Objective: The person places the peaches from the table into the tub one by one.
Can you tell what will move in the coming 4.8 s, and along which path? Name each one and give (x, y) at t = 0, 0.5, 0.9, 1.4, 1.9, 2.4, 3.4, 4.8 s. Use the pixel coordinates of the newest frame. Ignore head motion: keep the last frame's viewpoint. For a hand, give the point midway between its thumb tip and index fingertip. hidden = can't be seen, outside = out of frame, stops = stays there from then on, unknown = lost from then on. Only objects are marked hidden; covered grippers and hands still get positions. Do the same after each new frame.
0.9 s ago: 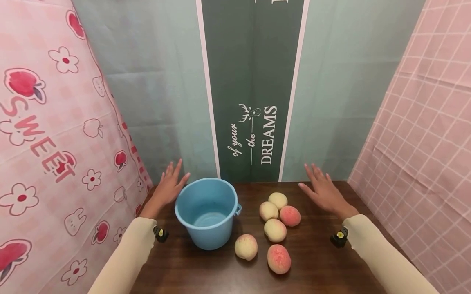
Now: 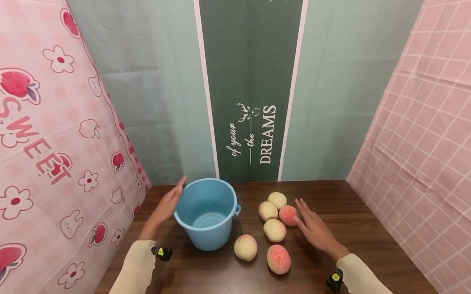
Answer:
blue plastic bucket: (207, 213) (207, 213) (208, 213) (211, 218) (213, 219) (217, 216) stops
left hand: (186, 185) (186, 189) (187, 193) (189, 197) (189, 196) (192, 194) stops

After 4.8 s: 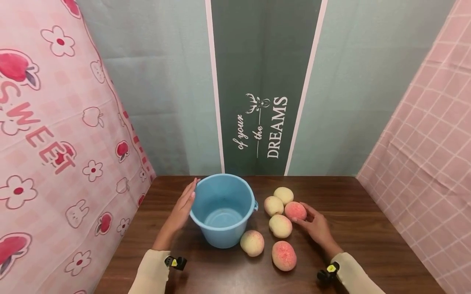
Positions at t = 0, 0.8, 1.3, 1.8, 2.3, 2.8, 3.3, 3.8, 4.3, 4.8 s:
red-blushed peach: (295, 212) (296, 204) (291, 197) (284, 191) (276, 188) (263, 188) (254, 190) (247, 195) stops
right hand: (303, 212) (305, 204) (302, 197) (294, 191) (285, 188) (272, 188) (262, 190) (254, 195) stops

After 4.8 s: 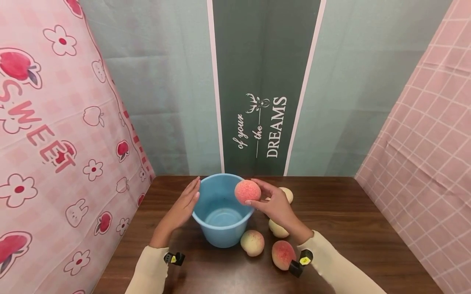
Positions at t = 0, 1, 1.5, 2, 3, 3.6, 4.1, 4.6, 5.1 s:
red-blushed peach: (248, 193) (233, 220) stops
right hand: (254, 192) (254, 193) (264, 194) (285, 190) (292, 194) stops

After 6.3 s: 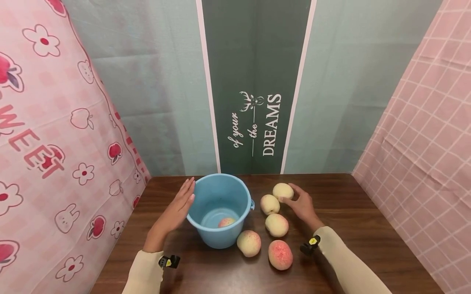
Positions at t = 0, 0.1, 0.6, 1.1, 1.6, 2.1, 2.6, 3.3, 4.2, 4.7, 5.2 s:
pale yellow peach: (283, 192) (282, 192) (280, 188) (278, 188) (275, 185) (271, 184) (268, 182) (259, 180) (248, 184) (243, 186) (233, 192)
right hand: (291, 193) (291, 192) (288, 188) (287, 187) (284, 185) (282, 183) (279, 181) (271, 179) (262, 183) (257, 185) (248, 190)

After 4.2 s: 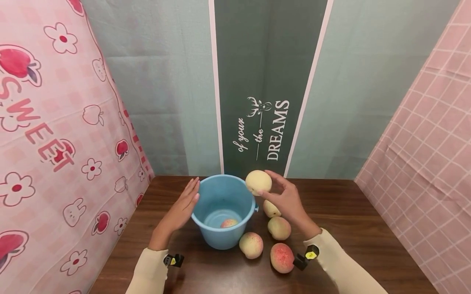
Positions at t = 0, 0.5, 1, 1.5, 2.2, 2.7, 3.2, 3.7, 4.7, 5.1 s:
pale yellow peach: (258, 182) (254, 184) (244, 190) (238, 193) (230, 194) (228, 196) (224, 201) (225, 214) stops
right hand: (268, 183) (263, 186) (254, 190) (248, 192) (242, 194) (237, 197) (234, 201) (233, 205) (238, 205) (243, 205)

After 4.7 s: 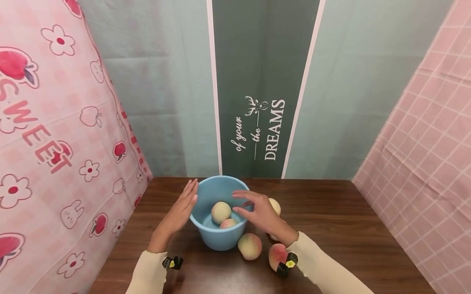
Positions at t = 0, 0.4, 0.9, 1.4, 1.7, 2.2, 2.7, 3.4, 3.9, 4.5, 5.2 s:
right hand: (237, 205) (241, 205) (248, 202) (258, 199) (262, 199) (268, 199) (271, 202) (276, 205) stops

